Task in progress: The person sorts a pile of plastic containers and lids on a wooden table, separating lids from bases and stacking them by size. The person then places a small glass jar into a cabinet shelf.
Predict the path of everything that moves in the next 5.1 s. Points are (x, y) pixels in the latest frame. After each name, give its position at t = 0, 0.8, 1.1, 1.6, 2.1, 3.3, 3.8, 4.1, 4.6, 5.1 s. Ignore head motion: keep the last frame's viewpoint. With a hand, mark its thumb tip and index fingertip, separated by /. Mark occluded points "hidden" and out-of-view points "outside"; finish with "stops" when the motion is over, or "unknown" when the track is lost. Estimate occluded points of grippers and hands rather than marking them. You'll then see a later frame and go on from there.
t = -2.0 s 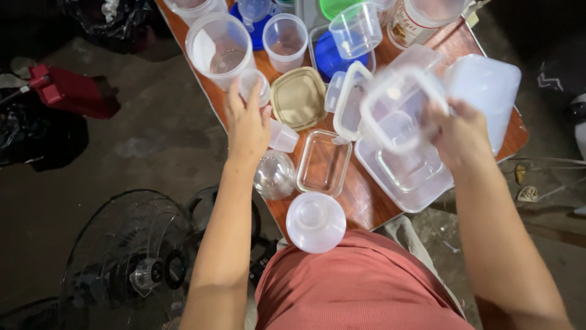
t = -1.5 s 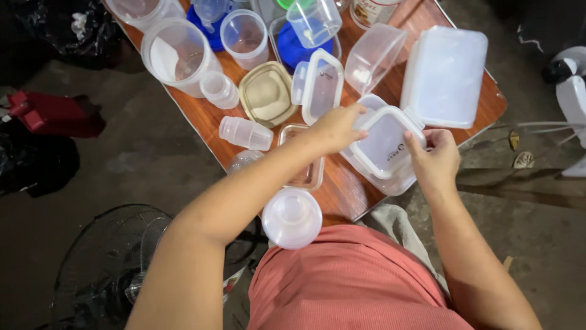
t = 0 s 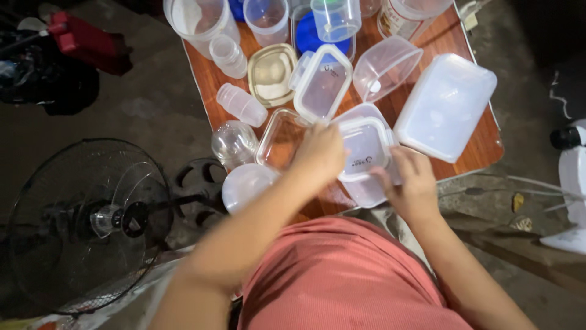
rectangular clear lid with white rim: (322, 82) (322, 82) (326, 90) (323, 86) (288, 113) (282, 121) (280, 121) (274, 121) (285, 122) (288, 125)
rectangular glass food container: (282, 139) (282, 139) (282, 139) (282, 139) (275, 149) (273, 125) (273, 125) (273, 125) (280, 125) (282, 127)
left hand: (344, 154)/(332, 135) (329, 129)/(314, 116) (315, 97)/(288, 76) (308, 107)/(307, 97) (268, 134)/(259, 113) (270, 123)/(262, 114) (257, 114)/(259, 99) (249, 108)/(252, 94) (260, 96)/(258, 89) (279, 95)/(282, 88)
right hand: (371, 170)/(388, 149) (384, 158)/(394, 159) (320, 177)/(323, 177) (309, 169)/(316, 177) (305, 153)/(309, 147) (314, 160)/(323, 159) (330, 175)/(339, 172) (334, 170)/(338, 172) (296, 148)/(298, 152) (295, 150)/(301, 146)

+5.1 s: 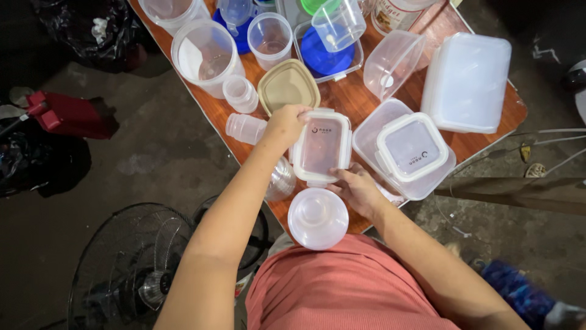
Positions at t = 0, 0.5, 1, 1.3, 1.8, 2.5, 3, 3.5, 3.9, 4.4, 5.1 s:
rectangular clear lid with white rim: (321, 146) (329, 127) (351, 117) (338, 124) (365, 139) (383, 137) (385, 132) (352, 140) (335, 143) (332, 149) (326, 157)
rectangular glass food container: (321, 149) (329, 132) (351, 122) (338, 129) (368, 145) (388, 143) (389, 137) (355, 145) (338, 148) (334, 153) (329, 160)
left hand: (309, 118)/(310, 110) (312, 94)/(314, 88) (330, 88)/(324, 75) (305, 97)/(300, 81) (329, 110)/(315, 73) (365, 150)/(367, 133) (373, 142)/(369, 139) (340, 155)/(332, 151) (339, 157)/(331, 157) (381, 223)/(370, 202) (254, 186)/(251, 187)
right hand: (335, 170)/(336, 163) (341, 155)/(346, 140) (367, 142)/(386, 118) (369, 137)/(381, 94) (392, 215)/(399, 96) (437, 169)/(423, 115) (493, 99)/(507, 85) (426, 147)/(417, 132) (359, 131)/(355, 115) (341, 135)/(332, 119) (334, 133)/(338, 116)

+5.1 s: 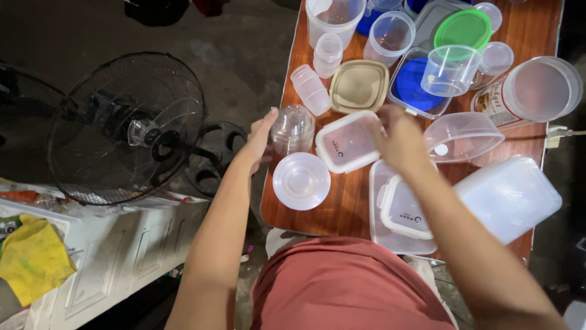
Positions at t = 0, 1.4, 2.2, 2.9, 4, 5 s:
small round clear jar: (293, 129) (230, 139) outside outside outside outside
left hand: (274, 113)/(270, 119) (247, 133)/(257, 128) outside outside outside outside
right hand: (368, 126)/(383, 118) (349, 121)/(346, 124) outside/(86, 304) outside outside outside

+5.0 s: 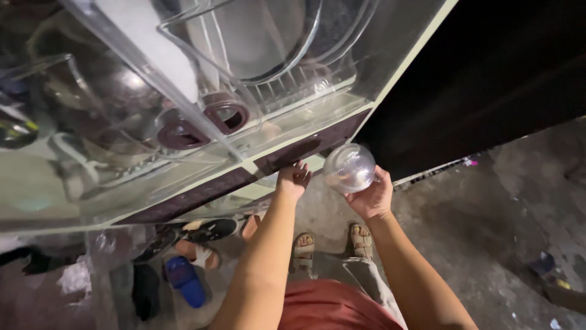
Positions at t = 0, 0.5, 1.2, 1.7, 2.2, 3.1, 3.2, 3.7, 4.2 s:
small round clear jar: (350, 168) (350, 156) (286, 157) (278, 152) hidden hidden hidden hidden hidden
dark maroon cabinet drawer: (313, 143) (302, 140) (315, 178) (287, 170) (244, 119) (87, 136) (87, 136) hidden hidden
left hand: (303, 169)/(298, 157) (297, 157)/(303, 150) (297, 202)/(302, 197) (268, 185)/(272, 152) (227, 137)/(230, 112) (335, 172)/(344, 130) (347, 176)/(360, 135) (372, 219)/(405, 182) (478, 173)/(483, 154)
right hand: (378, 165)/(360, 159) (381, 155)/(360, 149) (302, 143)/(295, 141) (293, 162)/(304, 138) (263, 156)/(272, 112) (349, 156)/(382, 137) (363, 165)/(398, 149) (391, 217)/(432, 219) (499, 219)/(511, 224)

